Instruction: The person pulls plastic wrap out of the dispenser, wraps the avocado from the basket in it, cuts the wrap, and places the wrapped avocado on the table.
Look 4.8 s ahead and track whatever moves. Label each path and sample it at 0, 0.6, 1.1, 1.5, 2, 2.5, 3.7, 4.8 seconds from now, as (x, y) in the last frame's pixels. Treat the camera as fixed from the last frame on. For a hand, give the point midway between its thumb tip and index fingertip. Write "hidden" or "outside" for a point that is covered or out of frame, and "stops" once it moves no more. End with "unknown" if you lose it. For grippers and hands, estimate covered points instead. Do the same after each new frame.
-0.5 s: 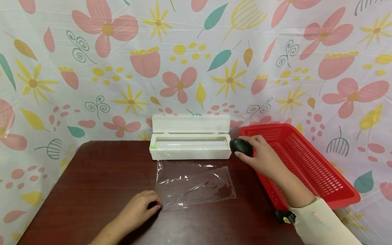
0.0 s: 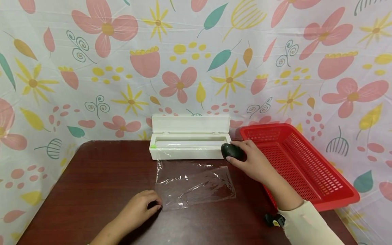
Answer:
dark green avocado: (233, 152) (223, 159) (214, 163) (208, 165) (201, 166) (195, 166) (192, 165) (192, 166)
left hand: (167, 207) (168, 206) (167, 206) (168, 206) (168, 206) (167, 205) (166, 200) (165, 192)
right hand: (235, 151) (227, 157) (219, 162) (212, 164) (205, 165) (200, 166) (198, 162) (198, 166)

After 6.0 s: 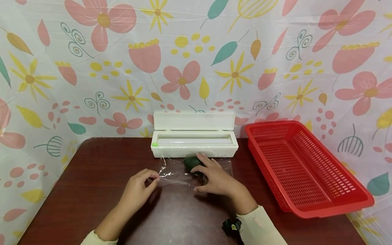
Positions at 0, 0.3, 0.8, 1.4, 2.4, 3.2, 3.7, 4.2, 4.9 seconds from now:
left hand: (165, 179) (165, 178) (164, 178) (163, 176) (163, 168) (163, 161) (161, 159) (197, 172) (200, 170)
right hand: (200, 181) (204, 186) (205, 184) (205, 178) (204, 167) (203, 165) (200, 164) (198, 164) (199, 159)

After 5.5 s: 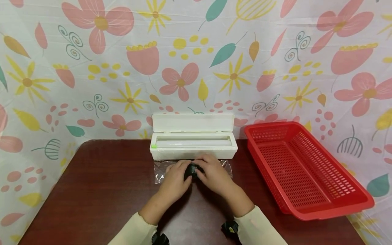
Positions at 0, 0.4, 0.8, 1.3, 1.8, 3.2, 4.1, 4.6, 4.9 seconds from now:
dark green avocado: (193, 171) (193, 170) (193, 167) (194, 166) (194, 166) (193, 161) (192, 158) (194, 156) (194, 155)
clear plastic wrap sheet: (193, 170) (193, 170) (193, 168) (194, 167) (194, 166) (193, 162) (192, 158) (194, 157) (194, 156)
left hand: (198, 169) (199, 168) (199, 167) (199, 166) (199, 165) (197, 160) (195, 153) (200, 156) (200, 155)
right hand: (200, 166) (201, 168) (201, 167) (202, 165) (201, 164) (202, 159) (203, 157) stops

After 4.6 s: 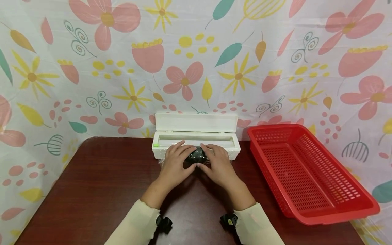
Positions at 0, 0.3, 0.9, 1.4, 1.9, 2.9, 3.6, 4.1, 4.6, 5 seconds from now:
dark green avocado: (197, 156) (196, 155) (195, 152) (195, 150) (196, 147) (197, 145) (196, 142) stops
clear plastic wrap sheet: (197, 157) (196, 156) (195, 153) (195, 150) (196, 147) (197, 145) (196, 142) stops
left hand: (202, 156) (202, 155) (201, 152) (199, 151) (198, 147) (198, 144) (198, 142) (197, 141) stops
right hand: (205, 154) (205, 154) (205, 152) (205, 151) (206, 147) (207, 144) (207, 142) (207, 141) stops

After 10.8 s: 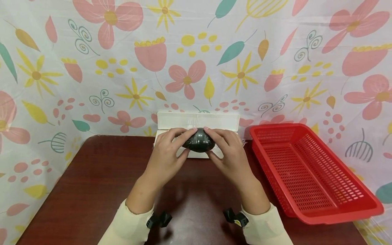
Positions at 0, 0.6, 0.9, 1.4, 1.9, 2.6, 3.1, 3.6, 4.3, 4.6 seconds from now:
dark green avocado: (200, 141) (201, 153) (200, 159) (200, 167) (201, 173) (199, 178) stops
clear plastic wrap sheet: (200, 140) (201, 151) (200, 155) (200, 160) (200, 162) stops
left hand: (199, 140) (200, 152) (200, 159) (201, 166) (202, 172) (201, 177) (201, 178) (201, 176) stops
right hand: (213, 139) (215, 152) (215, 158) (215, 166) (215, 172) (212, 178) (211, 179) (205, 181) (205, 178) (206, 177)

